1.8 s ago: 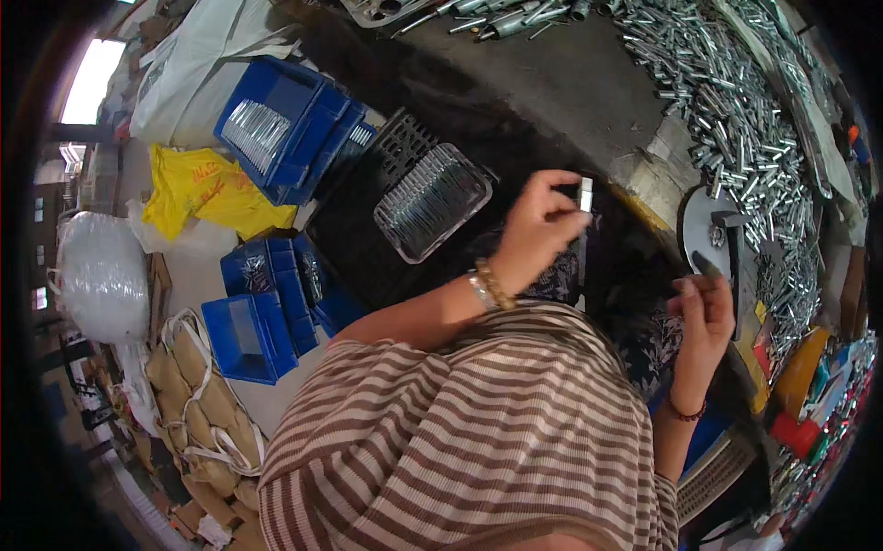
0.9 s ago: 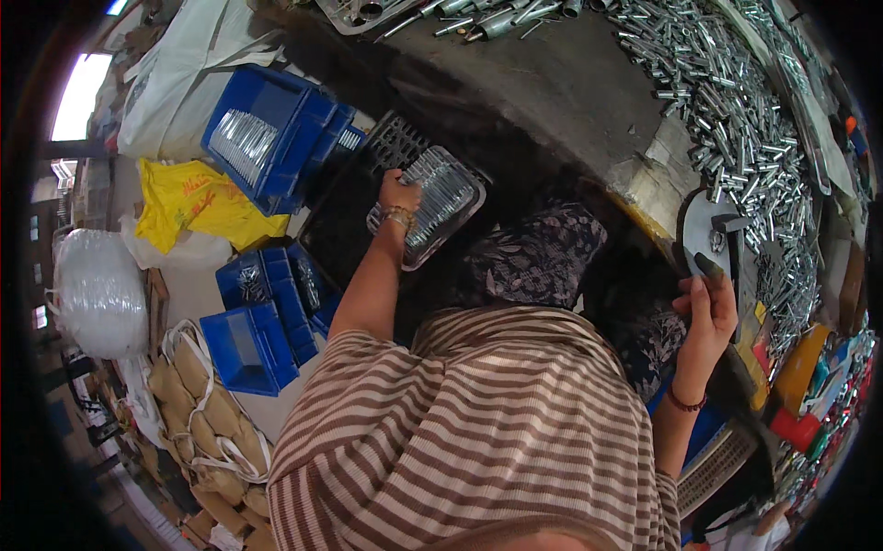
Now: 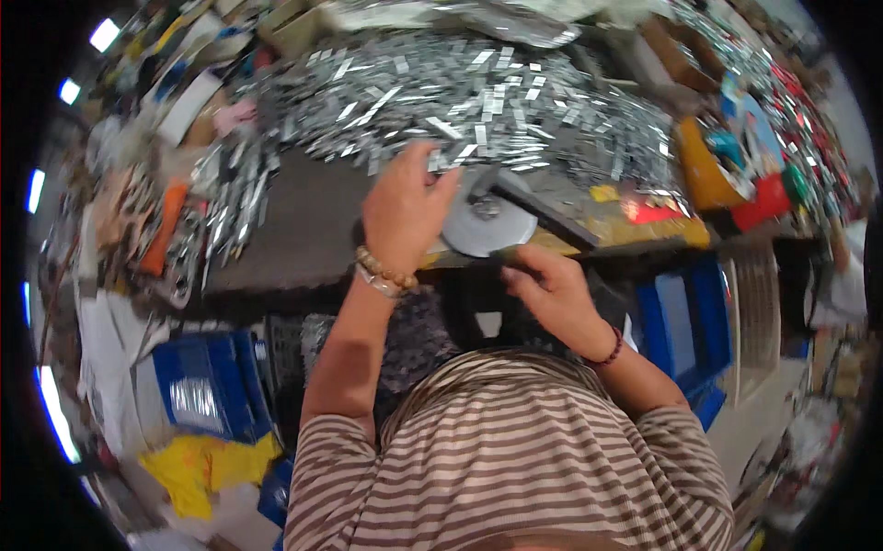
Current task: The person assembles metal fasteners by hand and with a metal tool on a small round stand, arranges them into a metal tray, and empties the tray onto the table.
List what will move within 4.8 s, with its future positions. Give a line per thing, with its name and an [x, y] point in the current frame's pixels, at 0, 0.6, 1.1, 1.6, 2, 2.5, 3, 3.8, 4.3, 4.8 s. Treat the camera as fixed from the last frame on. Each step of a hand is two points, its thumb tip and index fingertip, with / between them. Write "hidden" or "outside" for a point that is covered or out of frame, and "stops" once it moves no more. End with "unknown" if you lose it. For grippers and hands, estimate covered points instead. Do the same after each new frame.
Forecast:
silver cylindrical socket: hidden [432, 213] [449, 240] [451, 237] [445, 231] [450, 234] [456, 236] [456, 237] [460, 237] [454, 232]
thin silver rod: hidden hidden [596, 173] [495, 239] [485, 231] [483, 234] [476, 236] [488, 238] [501, 236] [468, 233]
left hand: [449, 179]/[431, 152] [445, 209]/[438, 183] [453, 244]/[455, 233] [455, 245]/[451, 233] [445, 237]/[445, 223] [446, 240]/[446, 228] [443, 241]/[446, 232] [446, 245]/[447, 237] [450, 243]/[452, 236] [440, 243]/[442, 238]
right hand: [507, 274]/[506, 263] [606, 187]/[614, 161] [607, 189]/[614, 169] [524, 243]/[523, 232] [516, 242]/[517, 233] [513, 240]/[512, 232] [501, 249]/[498, 240] [579, 198]/[591, 191] [543, 205]/[542, 191] [474, 236]/[473, 228]

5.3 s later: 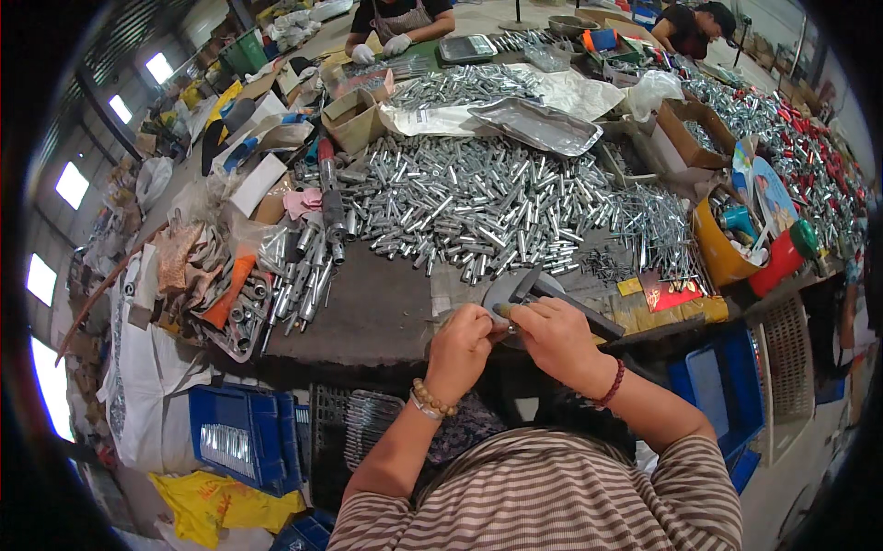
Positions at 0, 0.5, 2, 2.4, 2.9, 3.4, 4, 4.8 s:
dark metal hammer: [561, 296] [561, 296] [539, 321] [539, 322] [547, 301] stops
silver cylindrical socket: [501, 326] [490, 318] [505, 327] [505, 328] [506, 332] [492, 338] [369, 436] hidden
thin silver rod: [513, 328] hidden [527, 334] [526, 334] [533, 341] [515, 375] [384, 434] hidden
left hand: [486, 333]/[488, 332] [490, 330]/[488, 331] [495, 331]/[495, 324] [496, 331]/[495, 323] [495, 336]/[500, 322] [497, 355]/[472, 325] [380, 433]/[367, 431] [337, 423]/[339, 421]
right hand: [522, 331]/[513, 321] [520, 333]/[507, 321] [568, 344]/[550, 329] [567, 344]/[553, 331] [558, 352]/[561, 342] [523, 400]/[526, 380] [544, 341]/[539, 315] [536, 353]/[533, 332]

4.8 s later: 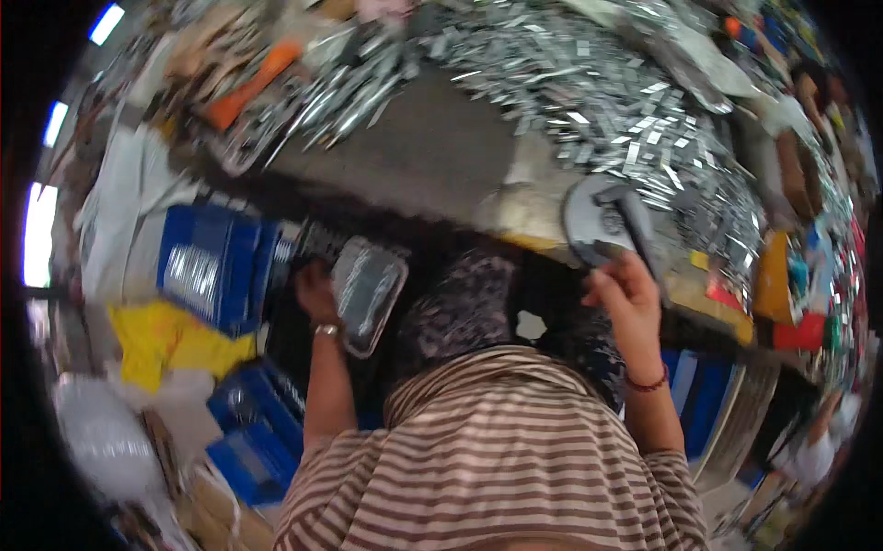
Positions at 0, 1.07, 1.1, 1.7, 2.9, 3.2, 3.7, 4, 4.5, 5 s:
silver cylindrical socket: hidden [551, 182] [566, 193] [577, 232] [580, 234] stops
left hand: [317, 266]/[319, 264] [556, 185]/[570, 172] [559, 197]/[575, 185] [566, 234]/[573, 222] [568, 234]/[577, 226] stops
right hand: [596, 277]/[599, 253] [723, 263]/[723, 256] [724, 259]/[723, 253] [618, 262]/[627, 259] [682, 252]/[686, 247] [684, 256]/[694, 256] [667, 246]/[675, 244] [610, 249]/[616, 240] [601, 246]/[603, 243] [653, 275]/[664, 245]

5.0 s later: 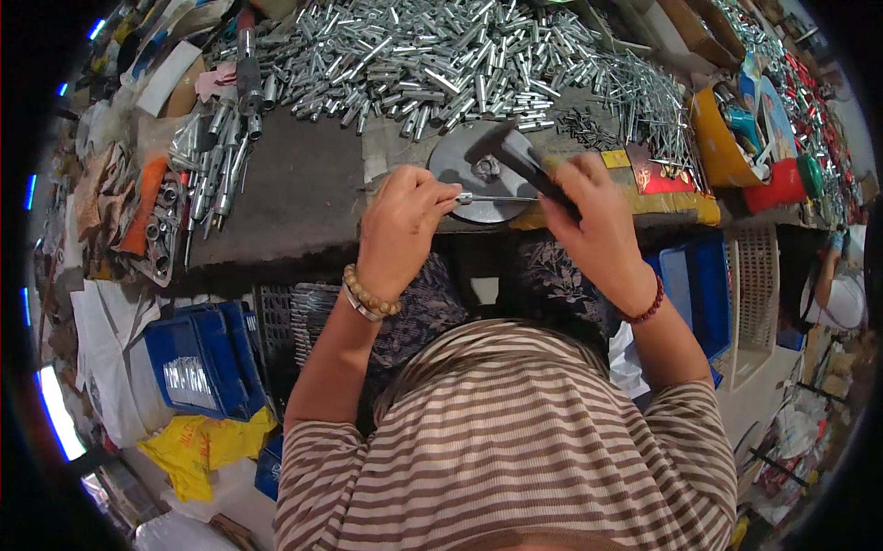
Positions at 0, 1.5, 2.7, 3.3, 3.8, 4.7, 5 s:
silver cylindrical socket: [461, 197] [451, 199] [309, 339] hidden hidden hidden hidden
thin silver rod: [504, 198] [486, 225] hidden hidden hidden hidden hidden
left hand: [444, 203]/[450, 188] [444, 206]/[449, 178] [319, 333]/[305, 335] [273, 327]/[271, 327] [364, 129]/[351, 114] [444, 205]/[445, 185] [450, 201]/[448, 185]
right hand: [550, 202]/[543, 167] [512, 243]/[517, 225] [473, 284]/[462, 248] [473, 290]/[463, 266] [485, 289]/[481, 258] [636, 131]/[627, 125] [587, 146]/[592, 136]

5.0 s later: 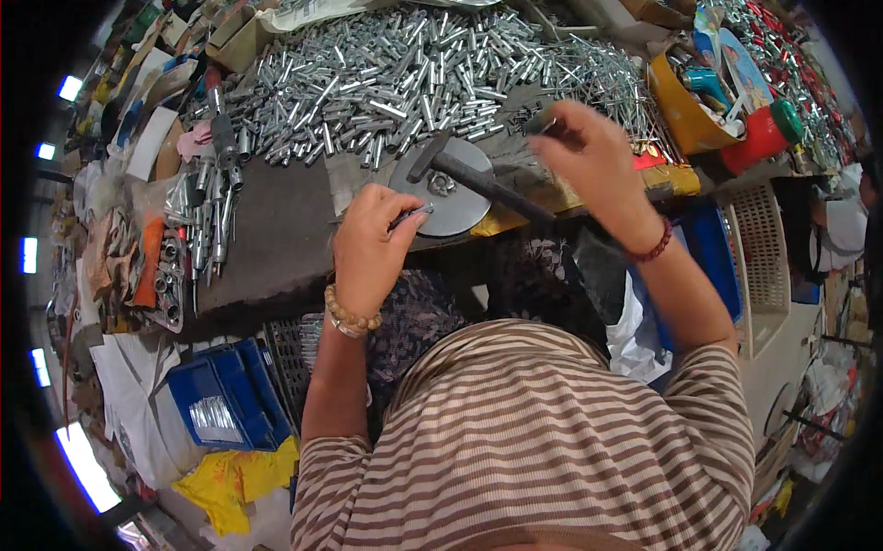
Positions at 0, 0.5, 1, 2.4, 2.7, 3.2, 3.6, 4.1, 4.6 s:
thin silver rod: [549, 125] [452, 212] [451, 210] [465, 208] [444, 210] [458, 209] [469, 209] [465, 204] [470, 211]
right hand: [539, 141]/[543, 130] [481, 215]/[480, 211] [478, 206]/[475, 206] [503, 170]/[507, 161] [448, 204]/[450, 193] [444, 213]/[438, 202] [505, 184]/[494, 157] [522, 218]/[487, 196] [524, 225]/[491, 203]

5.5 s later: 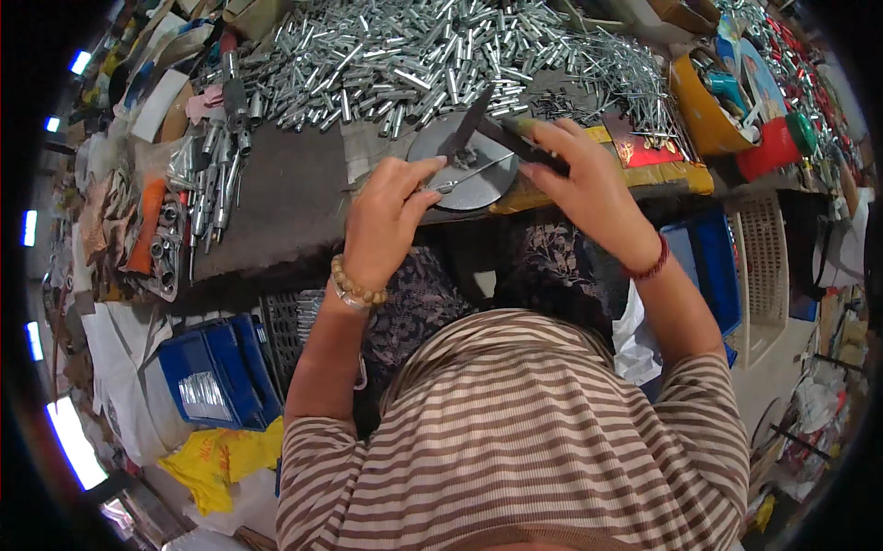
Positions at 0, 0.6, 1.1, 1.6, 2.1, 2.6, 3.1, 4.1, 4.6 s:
dark metal hammer: [512, 142] [525, 125] [525, 125] [525, 125] [525, 125] [525, 125] [525, 125] [509, 132] [475, 157]
silver cylindrical socket: [441, 189] [448, 180] [415, 164] [429, 191] [432, 189] [436, 190] [437, 186] [443, 183] [446, 184]
thin silver rod: [483, 168] [478, 181] [506, 170] [477, 180] [474, 178] [468, 178] [464, 178] [489, 176] [490, 189]
left hand: [430, 193]/[438, 172] [430, 194]/[443, 176] [406, 173]/[417, 159] [411, 193]/[422, 176] [414, 191]/[427, 174] [413, 191]/[430, 180] [432, 191]/[437, 178] stops
right hand: [528, 167]/[522, 131] [506, 191]/[499, 173] [504, 170]/[498, 165] [507, 191]/[513, 178] [511, 189]/[513, 179] [509, 187]/[506, 181] [497, 185]/[494, 181] [539, 155]/[529, 127] [538, 190]/[496, 167]

